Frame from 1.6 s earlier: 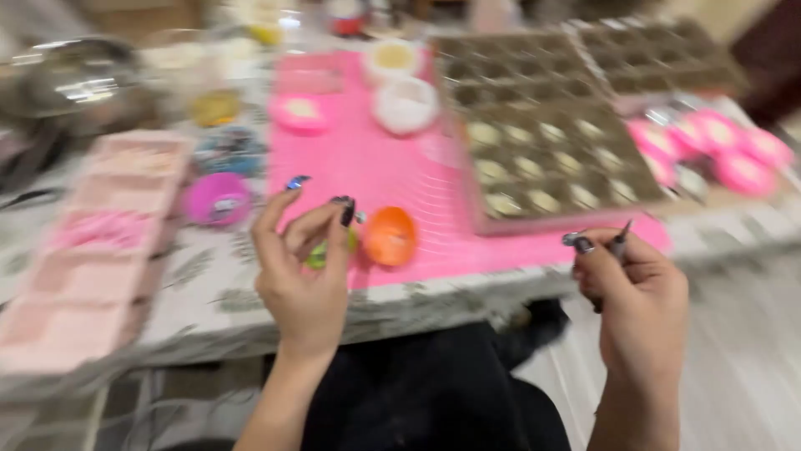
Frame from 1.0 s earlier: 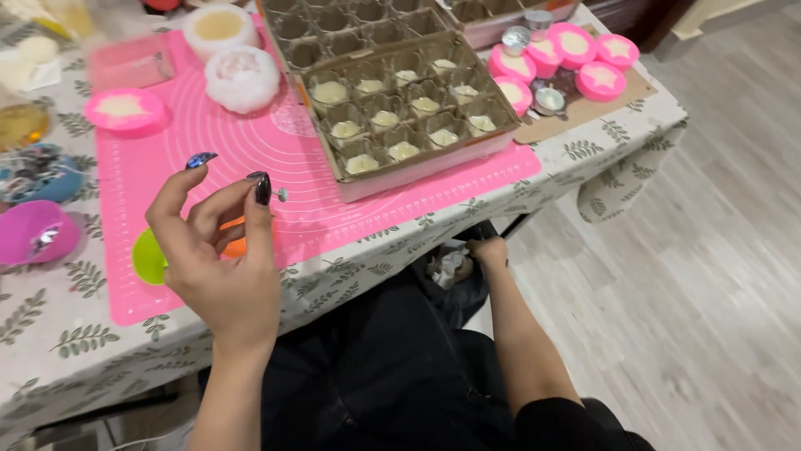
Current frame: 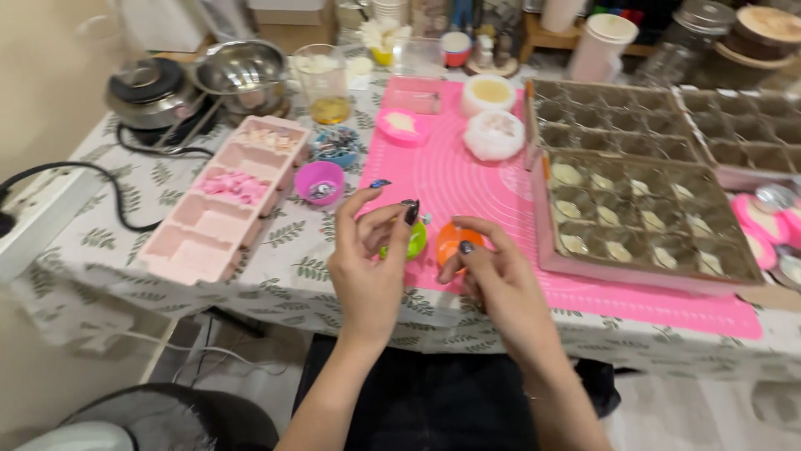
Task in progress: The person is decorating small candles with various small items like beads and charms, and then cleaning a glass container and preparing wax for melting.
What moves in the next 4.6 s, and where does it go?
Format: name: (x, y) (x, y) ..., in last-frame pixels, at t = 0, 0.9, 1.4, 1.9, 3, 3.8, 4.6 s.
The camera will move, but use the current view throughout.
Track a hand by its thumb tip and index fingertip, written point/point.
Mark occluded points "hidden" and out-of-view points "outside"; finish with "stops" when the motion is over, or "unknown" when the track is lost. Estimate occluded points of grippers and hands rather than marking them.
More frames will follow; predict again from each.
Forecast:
small dark craft knife: (473, 283) (475, 239) (489, 232) (490, 253) (474, 258) (490, 270) (487, 265)
small metal wick tab: hidden hidden hidden hidden (421, 222) (451, 234) (446, 229)
left hand: (404, 219)/(378, 190) (308, 140)/(290, 107) (324, 133)/(303, 99) (391, 239)/(391, 194) (402, 229)/(382, 188) (438, 242)/(411, 197) (432, 239)/(402, 197)
right hand: (467, 255)/(458, 222) (470, 242)/(466, 218) (484, 236)/(486, 209) (477, 244)/(473, 220) (454, 249)/(441, 227) (469, 261)/(458, 235) (467, 258)/(455, 234)

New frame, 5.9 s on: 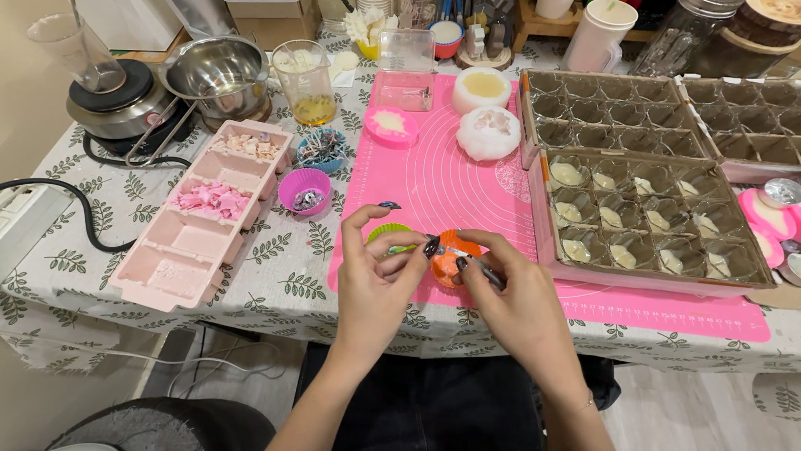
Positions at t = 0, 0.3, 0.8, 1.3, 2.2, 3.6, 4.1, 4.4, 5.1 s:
small dark craft knife: (486, 272) (482, 275) (482, 267) (482, 247) (482, 248) (482, 265) (483, 264) (489, 268) (493, 265)
small metal wick tab: (439, 249) (444, 251) (429, 245) (304, 131) hidden hidden hidden hidden hidden
left hand: (423, 250)/(387, 210) (428, 257)/(398, 215) (413, 246)/(384, 206) (295, 129)/(268, 98) (384, 236)/(389, 195) (435, 236)/(415, 198) (433, 235)/(408, 204) (437, 233)/(411, 197) (441, 237)/(415, 201)
right hand: (465, 264)/(464, 233) (464, 268)/(453, 244) (470, 267)/(463, 234) (474, 250)/(477, 213) (472, 251)/(474, 216) (466, 260)/(457, 232) (465, 261)/(459, 239) (471, 260)/(462, 237) (474, 262)/(463, 238)

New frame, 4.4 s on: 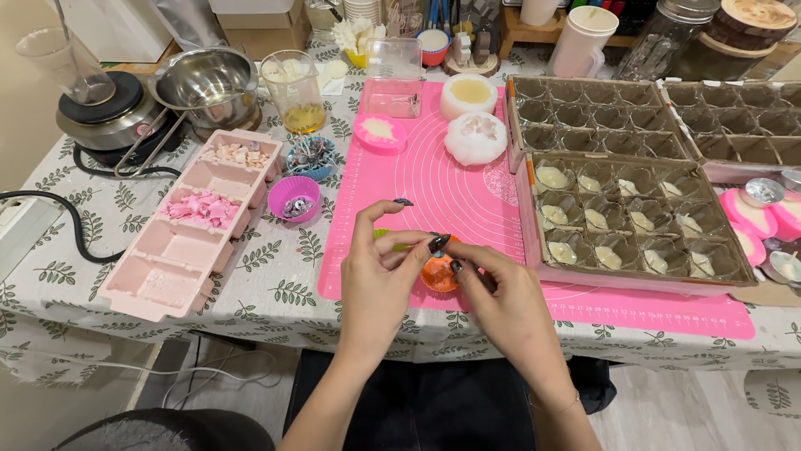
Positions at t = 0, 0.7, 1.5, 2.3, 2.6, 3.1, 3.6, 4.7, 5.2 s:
left hand: (426, 242)/(400, 206) (430, 245)/(404, 210) (436, 267)/(397, 214) (433, 273)/(407, 226) (425, 274)/(425, 243) (431, 287)/(434, 259) (429, 283)/(437, 266) (420, 275)/(421, 252) (421, 276)/(421, 253)
right hand: (460, 268)/(452, 245) (464, 269)/(453, 246) (461, 266)/(449, 245) (461, 269)/(450, 246) (472, 281)/(461, 246) (464, 282)/(449, 254) (459, 278)/(447, 256) (464, 272)/(454, 243) (463, 270)/(454, 244)

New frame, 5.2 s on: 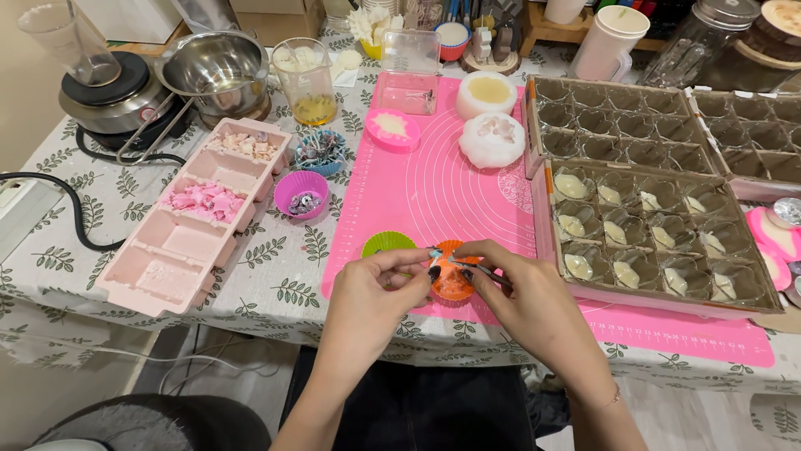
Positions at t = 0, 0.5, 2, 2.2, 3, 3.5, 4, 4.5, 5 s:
small dark craft knife: (489, 274) (486, 277) (502, 278) (498, 279) (504, 282) (481, 260) (481, 258) hidden hidden
metal wick tab with blue wax: (434, 253) (445, 264) (443, 257) (442, 255) (439, 259) (451, 260) (450, 258) stops
right hand: (471, 274)/(462, 247) (473, 283)/(453, 251) (478, 272)/(472, 247) (484, 278)/(478, 257) (482, 278)/(474, 253) (468, 266)/(458, 258) (468, 266)/(461, 254) (463, 280)/(450, 245) (463, 275)/(450, 247)

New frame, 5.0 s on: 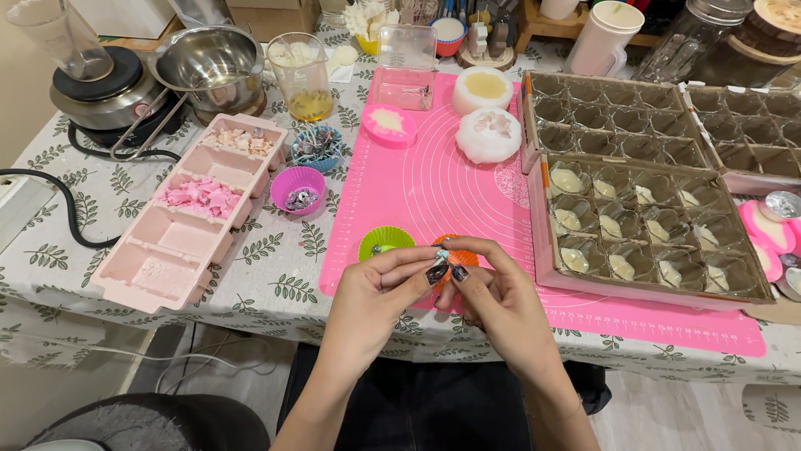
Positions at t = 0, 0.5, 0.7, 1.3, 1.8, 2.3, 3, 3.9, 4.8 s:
small dark craft knife: hidden hidden hidden hidden hidden (503, 287) (477, 276) stops
metal wick tab with blue wax: (442, 254) (444, 256) (445, 255) (446, 259) (436, 253) (446, 263) (306, 128) hidden hidden
small metal wick tab: hidden hidden hidden hidden hidden hidden hidden (377, 262) (363, 242)
left hand: (429, 274)/(438, 254) (430, 275)/(439, 255) (430, 275)/(439, 255) (431, 278)/(442, 257) (423, 273)/(431, 250) (432, 283)/(441, 256) (297, 131)/(303, 115) (367, 260)/(367, 248) (346, 241)/(356, 226)
right hand: (460, 273)/(447, 246) (466, 274)/(450, 245) (467, 276)/(450, 246) (471, 275)/(453, 247) (474, 274)/(468, 242) (483, 283)/(465, 247) (464, 276)/(456, 241) (459, 275)/(450, 241) (457, 274)/(450, 244)

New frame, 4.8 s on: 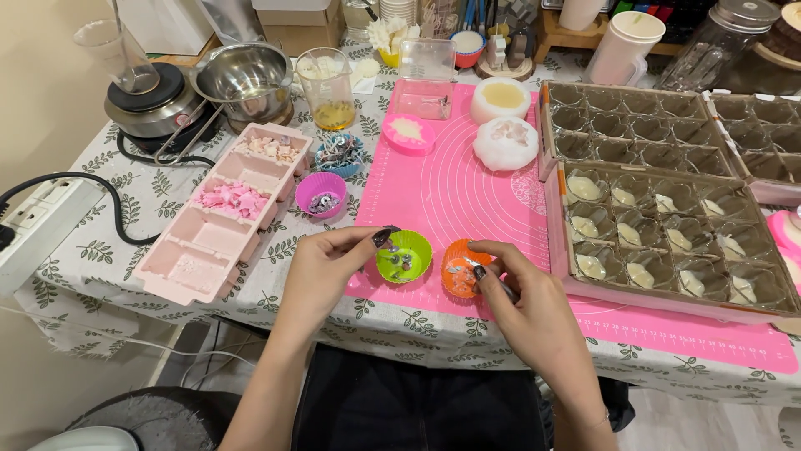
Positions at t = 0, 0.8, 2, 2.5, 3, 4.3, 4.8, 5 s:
small metal wick tab: (389, 244) (343, 139) hidden hidden hidden hidden hidden hidden
small metal wick tab: hidden hidden hidden hidden hidden (415, 238) (334, 141) hidden
left hand: (374, 243)/(383, 229) (334, 139)/(333, 131) (406, 263)/(407, 254) (328, 140)/(324, 131) (324, 132)/(325, 122) (395, 247)/(399, 224) (322, 141)/(319, 122) (328, 131)/(328, 112)

